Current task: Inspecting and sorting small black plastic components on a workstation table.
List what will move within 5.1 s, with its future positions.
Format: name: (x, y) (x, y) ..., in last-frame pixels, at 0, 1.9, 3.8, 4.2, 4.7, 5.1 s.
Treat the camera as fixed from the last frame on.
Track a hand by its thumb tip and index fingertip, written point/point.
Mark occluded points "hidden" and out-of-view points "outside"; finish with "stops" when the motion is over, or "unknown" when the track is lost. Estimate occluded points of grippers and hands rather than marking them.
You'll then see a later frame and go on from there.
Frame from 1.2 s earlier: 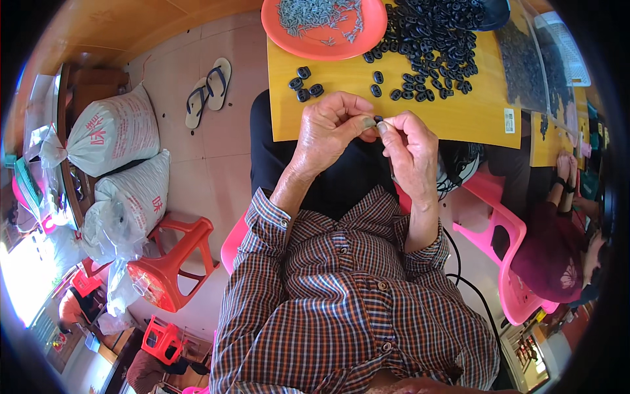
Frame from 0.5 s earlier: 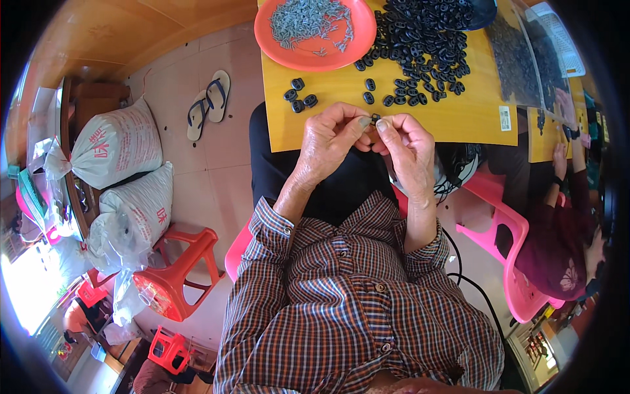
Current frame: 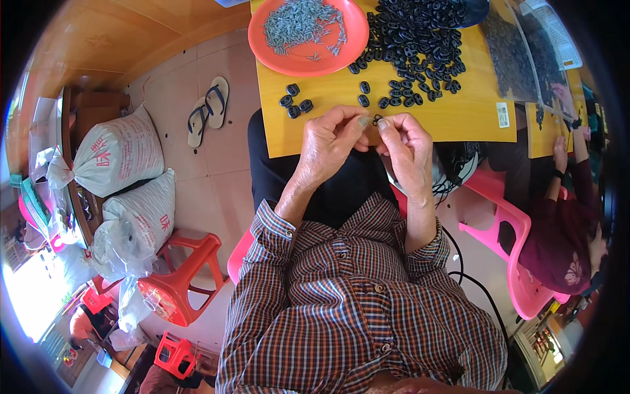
black oval plastic shell: (363, 100) (361, 113) (362, 115) (364, 117) (366, 120) (365, 123)
left hand: (361, 120)/(366, 119) (359, 122)/(358, 104) (359, 124)/(363, 105) (361, 125)/(364, 107) (365, 130)/(367, 112) (363, 132)/(366, 114)

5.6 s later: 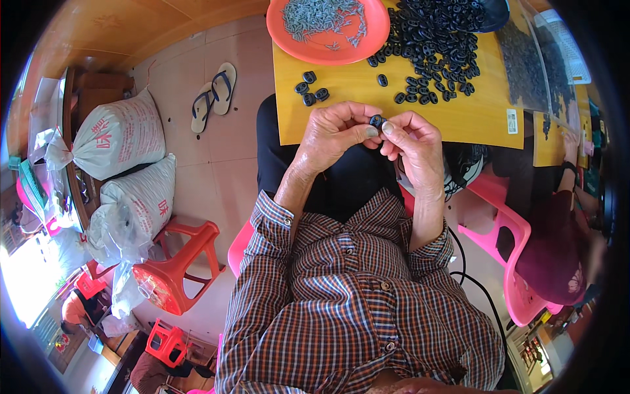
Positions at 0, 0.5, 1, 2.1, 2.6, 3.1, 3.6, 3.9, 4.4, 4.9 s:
black oval plastic shell: (379, 122) (379, 125) (377, 133) (306, 108) stops
black oval plastic shell: (375, 121) (375, 124) (374, 132) (306, 108) stops
black oval plastic shell: hidden hidden hidden hidden hidden hidden hidden hidden (416, 84) (385, 99)
left hand: (373, 128)/(377, 113) (371, 131)/(377, 117) (371, 138)/(378, 124) (310, 116)/(299, 103) (314, 116)/(298, 100) (306, 110)/(297, 100) (307, 112)/(296, 102) (307, 112)/(296, 102) (318, 112)/(311, 103) (377, 105)/(377, 100)
right hand: (389, 125)/(388, 127) (386, 127)/(386, 129) (382, 133)/(383, 136) (426, 112)/(433, 103) (419, 95)/(424, 86) (426, 81)/(428, 77) (423, 75)/(426, 69) (421, 76)/(424, 73) (419, 85)/(416, 85) (394, 106)/(390, 106)

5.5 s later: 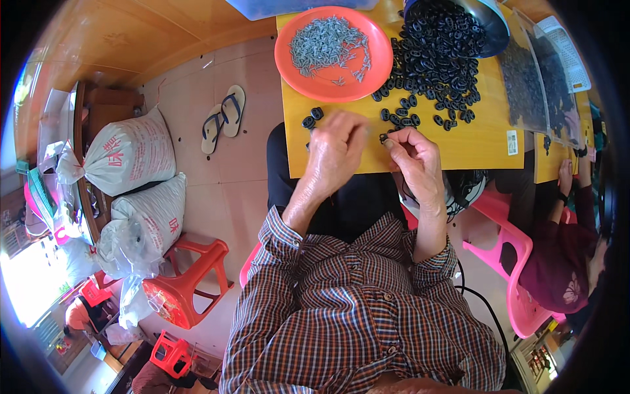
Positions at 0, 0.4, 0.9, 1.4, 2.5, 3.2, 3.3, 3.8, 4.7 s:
small grey pin: hidden hidden hidden hidden (377, 127) (380, 137) (381, 137) (381, 139) (377, 143)
left hand: (367, 128)/(362, 122) (359, 106)/(344, 84) (359, 103)/(350, 87) (357, 105)/(347, 88) (370, 127)/(369, 117) (371, 137)/(371, 125) (371, 138)/(371, 126) (370, 138)/(370, 127) (371, 145)/(373, 136)

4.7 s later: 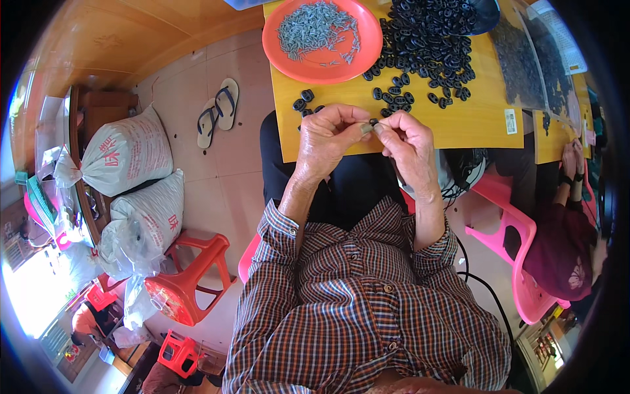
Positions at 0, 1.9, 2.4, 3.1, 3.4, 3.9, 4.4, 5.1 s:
black oval plastic shell: (373, 122) hidden (386, 114) (384, 115) (381, 116) (375, 121) (374, 122) (374, 129)
black oval plastic shell: hidden (367, 108) (372, 111) (374, 114) (374, 117) (371, 120) (370, 121) (371, 129)
small grey pin: (370, 123) hidden (380, 113) (380, 115) hidden hidden hidden hidden
left hand: (364, 125)/(365, 117) (360, 110)/(365, 99) (368, 123)/(368, 104) (369, 123)/(371, 106) (370, 125)/(371, 107) (368, 128)/(370, 112) (364, 128)/(366, 112) (366, 133)/(370, 120)

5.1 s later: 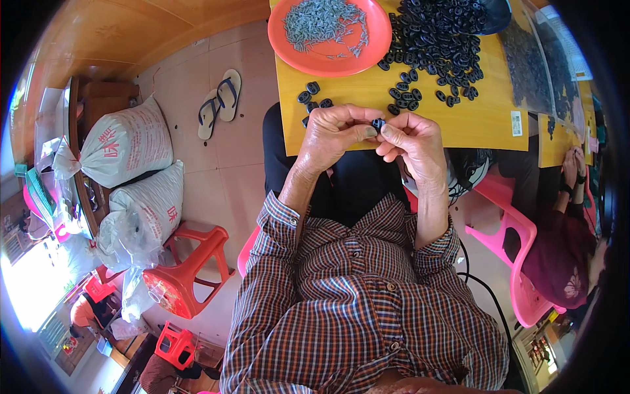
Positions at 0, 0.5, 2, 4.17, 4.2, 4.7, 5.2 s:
black oval plastic shell: hidden hidden (458, 101) (405, 104) stops
left hand: (371, 128)/(377, 115) (373, 127)/(378, 111) (319, 116)/(318, 106) (351, 75)/(344, 62) (350, 75)/(344, 63) (343, 74)/(345, 70) (344, 65)/(343, 61)
right hand: (385, 124)/(385, 126) (387, 119)/(383, 120) (459, 105)/(464, 102) (409, 108)/(407, 98) (409, 108)/(406, 98) (411, 108)/(407, 102) (409, 109)/(405, 104)

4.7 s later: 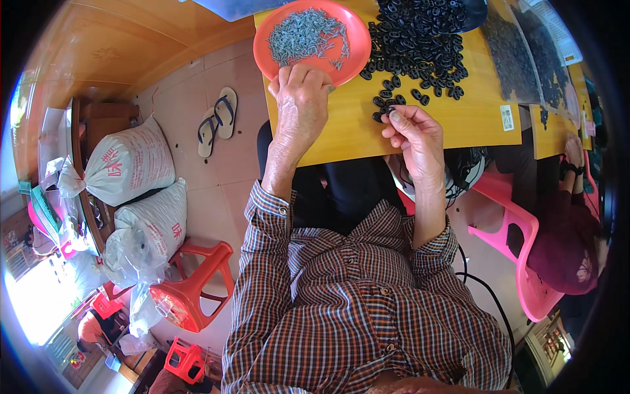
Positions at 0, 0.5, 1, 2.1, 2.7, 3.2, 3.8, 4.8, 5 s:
black oval plastic shell: (391, 110) (388, 112) (383, 114) (376, 120) (376, 120) (373, 122) stops
small grey pin: hidden (332, 80) (348, 100) (372, 124) (371, 124) (368, 124) (369, 124) hidden hidden
left hand: (327, 87)/(328, 83) (327, 79)/(325, 75) (341, 103)/(341, 94) (363, 124)/(363, 115) (362, 124)/(363, 115) (360, 123)/(363, 115) (361, 122)/(363, 114) (359, 120)/(363, 121) (360, 122)/(364, 123)
right hand: (396, 114)/(392, 108) (394, 116)/(390, 111) (389, 117)/(385, 117) (384, 121)/(377, 126) (383, 123)/(377, 127) (379, 126)/(375, 126) (381, 124)/(375, 127) (376, 125)/(373, 128) (375, 126)/(376, 132)

